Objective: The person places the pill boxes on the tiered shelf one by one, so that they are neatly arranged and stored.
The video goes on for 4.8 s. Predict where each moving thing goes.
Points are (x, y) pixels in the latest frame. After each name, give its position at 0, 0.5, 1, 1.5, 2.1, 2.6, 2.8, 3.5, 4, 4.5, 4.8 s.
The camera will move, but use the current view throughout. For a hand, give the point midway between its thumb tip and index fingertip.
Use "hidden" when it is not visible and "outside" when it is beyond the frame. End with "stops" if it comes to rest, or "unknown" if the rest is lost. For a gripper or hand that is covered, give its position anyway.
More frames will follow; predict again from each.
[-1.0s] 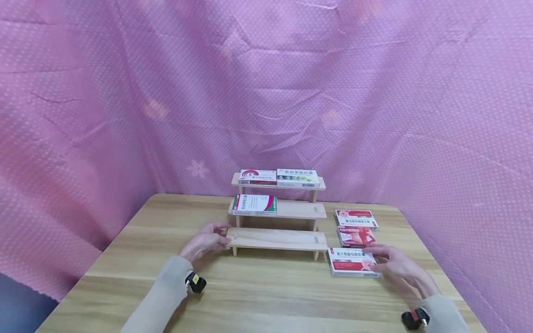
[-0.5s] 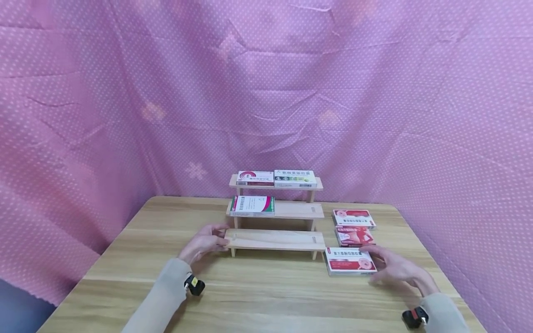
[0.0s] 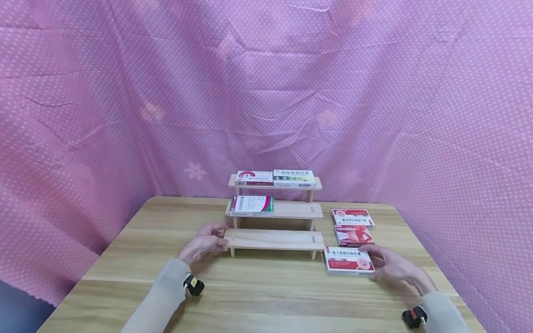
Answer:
white and red pill box: (349, 261) (354, 256) (348, 239) (329, 223) (311, 213) (304, 208) (301, 207) (296, 206) stops
right hand: (360, 264) (366, 259) (361, 246) (341, 230) (324, 218) (316, 212) (313, 210) (308, 209) stops

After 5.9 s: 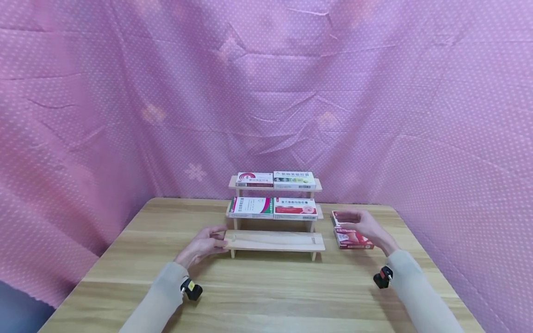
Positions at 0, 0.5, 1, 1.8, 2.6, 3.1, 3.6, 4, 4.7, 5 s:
red pill box with torso picture: (354, 239) (354, 239) (353, 234) (348, 237) (356, 246) (350, 243) (330, 244) (310, 249) (286, 246) (275, 246)
left hand: (222, 236) (223, 236) (224, 235) (224, 234) (227, 247) stops
right hand: (335, 219) (351, 228) (356, 233) (352, 241) (358, 248) (354, 244) (335, 245) (315, 249) (291, 247) (281, 247)

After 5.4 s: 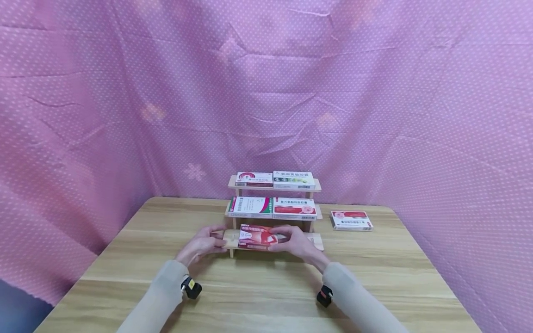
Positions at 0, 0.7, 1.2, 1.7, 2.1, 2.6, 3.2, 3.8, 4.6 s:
right hand: (265, 239) (257, 238) (255, 238) (255, 237) (265, 238) (276, 240) (297, 238) (318, 229) (342, 224)

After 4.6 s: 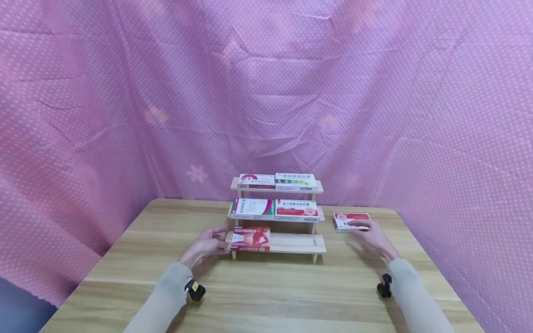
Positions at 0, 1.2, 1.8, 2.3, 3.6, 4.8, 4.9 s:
white and red pill box: (352, 222) (349, 228) (348, 230) (347, 232) (342, 242) (304, 241) (302, 241)
right hand: (345, 226) (356, 234) (351, 234) (350, 239) (351, 245) (314, 244) (310, 245)

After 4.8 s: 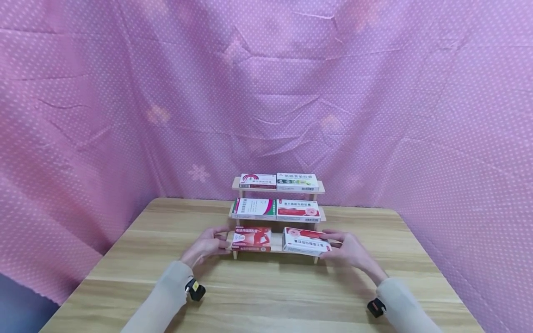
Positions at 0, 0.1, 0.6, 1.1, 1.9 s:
right hand: (316, 245) (312, 245) (304, 243) stops

